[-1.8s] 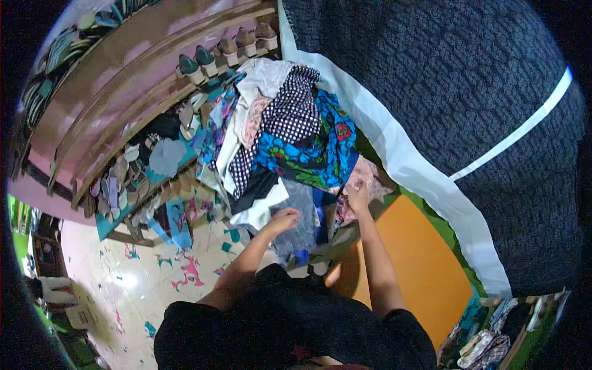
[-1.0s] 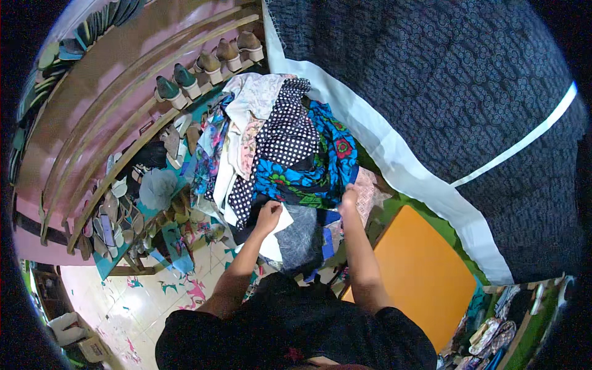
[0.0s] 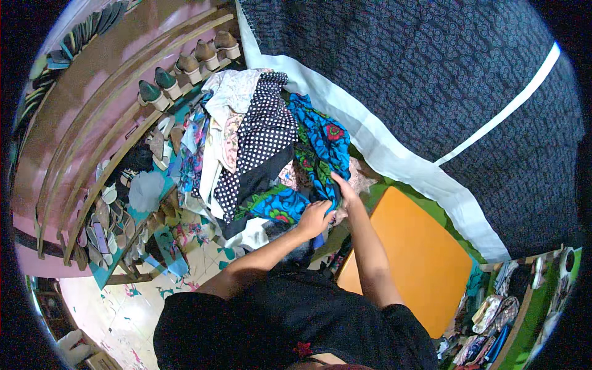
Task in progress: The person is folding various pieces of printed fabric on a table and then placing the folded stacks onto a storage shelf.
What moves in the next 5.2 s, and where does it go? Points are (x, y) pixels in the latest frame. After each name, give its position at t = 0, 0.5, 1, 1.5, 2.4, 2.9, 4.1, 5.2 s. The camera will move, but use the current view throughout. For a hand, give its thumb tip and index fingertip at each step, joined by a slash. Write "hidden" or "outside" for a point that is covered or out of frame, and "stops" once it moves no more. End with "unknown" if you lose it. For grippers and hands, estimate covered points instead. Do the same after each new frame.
blue and green floral fabric: (314, 171) (343, 131) (414, 194) (440, 247) (423, 272) (402, 257) (416, 295) (390, 288)
left hand: (333, 212)/(330, 207) (293, 182)/(298, 180) (310, 178)/(331, 180) (409, 180)/(414, 192) (421, 279)/(418, 286) (384, 280)/(389, 277) (421, 267)/(420, 260) (374, 283)/(377, 268)
right hand: (333, 172)/(326, 174) (385, 112)/(380, 106) (493, 215)/(489, 191) (484, 305)/(489, 279) (404, 304)/(406, 295) (422, 258)/(405, 256) (428, 283)/(439, 264) (392, 303)/(406, 282)

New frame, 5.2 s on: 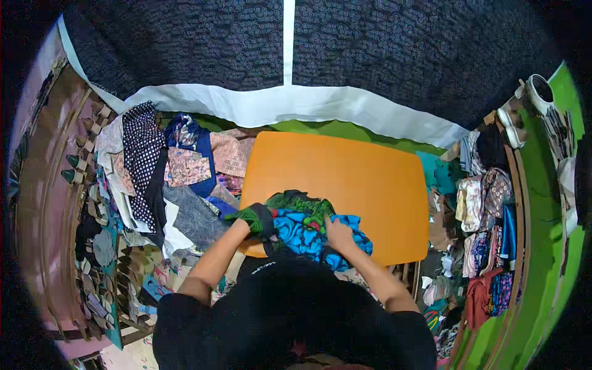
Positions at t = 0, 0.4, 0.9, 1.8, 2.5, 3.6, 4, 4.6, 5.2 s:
blue and green floral fabric: (301, 229) (309, 154) (330, 139) (335, 123) (350, 117) (322, 186) (330, 167) (361, 81) (408, 61)
left hand: (276, 232)/(275, 215) (286, 137)/(281, 130) (291, 147)/(295, 134) (328, 158)/(328, 146) (291, 94)/(298, 84) (273, 216)/(280, 219) (292, 170)/(313, 170) (319, 40)/(332, 39) outside
right hand: (325, 244)/(329, 216) (358, 147)/(353, 136) (379, 151)/(378, 137) (365, 114)/(354, 114) (404, 94)/(401, 85) (343, 245)/(349, 240) (338, 220)/(344, 212) (412, 82)/(414, 76) (482, 75)/(487, 65)

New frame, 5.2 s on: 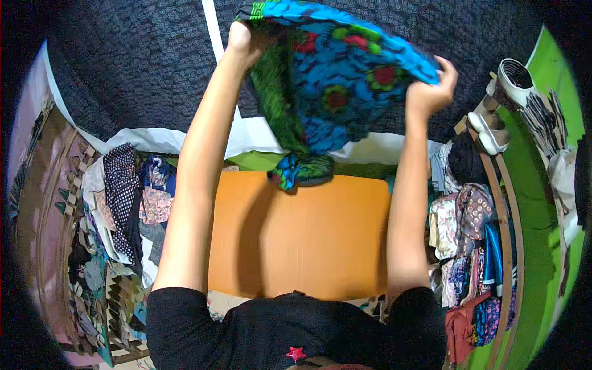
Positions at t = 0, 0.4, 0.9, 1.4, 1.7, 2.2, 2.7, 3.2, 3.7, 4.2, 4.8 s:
blue and green floral fabric: (324, 83) (305, 182) (281, 237) (283, 272) (294, 281) (296, 244) (302, 221) (316, 87) (285, 192) (292, 265) (292, 329)
left hand: (255, 12)/(273, 9) (234, 214)/(238, 213) (210, 261)/(211, 255) (218, 315)/(219, 310) (227, 324)/(231, 318) (233, 255)/(229, 244) (279, 205)/(275, 200) (247, 38)/(251, 32) (190, 171)/(194, 161) (233, 302)/(229, 292) (227, 366)/(220, 351)
right hand: (427, 75)/(430, 61) (351, 256)/(347, 243) (335, 299)/(332, 285) (335, 328)/(334, 316) (336, 336)/(340, 323) (347, 276)/(351, 266) (334, 223)/(340, 219) (413, 112)/(413, 95) (392, 222)/(387, 210) (359, 313)/(355, 305) outside/(372, 365)

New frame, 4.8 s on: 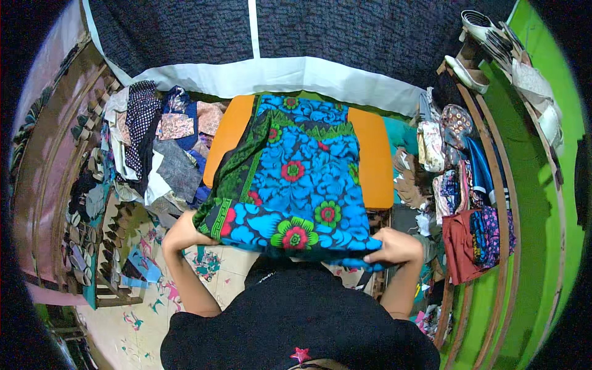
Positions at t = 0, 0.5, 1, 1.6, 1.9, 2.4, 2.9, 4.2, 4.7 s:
blue and green floral fabric: (291, 180) (294, 144) (299, 130) (296, 139) (293, 160) (293, 158) (294, 158) (294, 142) (292, 146)
left hand: (216, 240)/(214, 221) (222, 150)/(223, 127) (254, 104)/(245, 97) (237, 168)/(233, 160) (230, 199)/(222, 189) (235, 167)/(225, 164) (246, 128)/(237, 127) (247, 116)/(238, 110) (237, 175)/(230, 180)
right hand: (368, 261)/(372, 252) (374, 186)/(368, 169) (349, 121)/(366, 118) (359, 170)/(361, 171) (356, 210)/(359, 210) (349, 181)/(355, 181) (348, 143)/(353, 141) (348, 133)/(363, 133) (340, 184)/(350, 180)

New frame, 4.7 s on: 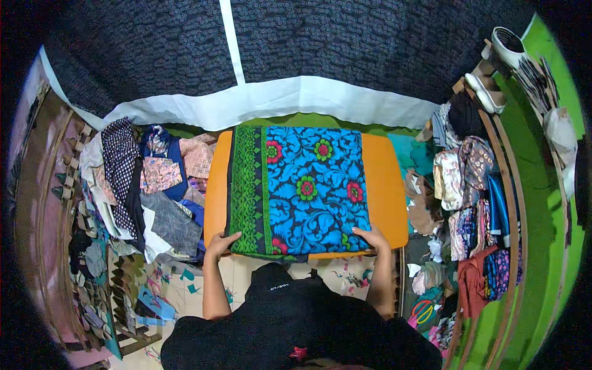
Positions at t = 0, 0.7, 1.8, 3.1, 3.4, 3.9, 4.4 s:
blue and green floral fabric: (298, 192) (302, 234) (295, 190) (294, 196) (293, 194) (296, 188) (298, 191)
left hand: (241, 236)/(234, 238) (233, 270)/(232, 260) (249, 181)/(237, 168) (324, 179)/(328, 174) (329, 191)/(334, 187) (322, 195)/(328, 189) (276, 170)/(266, 158)
right hand: (354, 229)/(363, 219) (371, 268)/(373, 265) (346, 178)/(358, 165) (344, 144)/(355, 139) (345, 141)/(347, 140) (324, 173)/(321, 177) (347, 169)/(345, 159)

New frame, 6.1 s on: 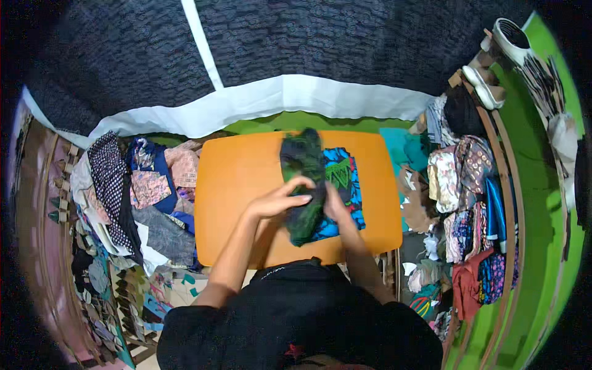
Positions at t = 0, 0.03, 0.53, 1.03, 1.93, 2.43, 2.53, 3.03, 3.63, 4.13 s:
blue and green floral fabric: (316, 185) (316, 185) (328, 189) (324, 193) (322, 196) (306, 214) (304, 211) (305, 198) stops
left hand: (311, 199)/(314, 188) (320, 200)/(325, 188) (331, 235)/(330, 209) (312, 194)/(315, 177) (291, 218)/(301, 210) (277, 233)/(280, 225) (275, 227)/(276, 221) (278, 199)/(263, 190) (281, 176)/(277, 177) (271, 206)/(259, 201)
right hand: (318, 190)/(310, 189) (327, 189)/(319, 188) (351, 202)/(352, 189) (332, 189)/(334, 168) (362, 204)/(344, 193) (332, 219)/(319, 219) (329, 222)/(320, 219) (325, 197)/(335, 185) (300, 188)/(311, 167) (310, 193)/(326, 188)

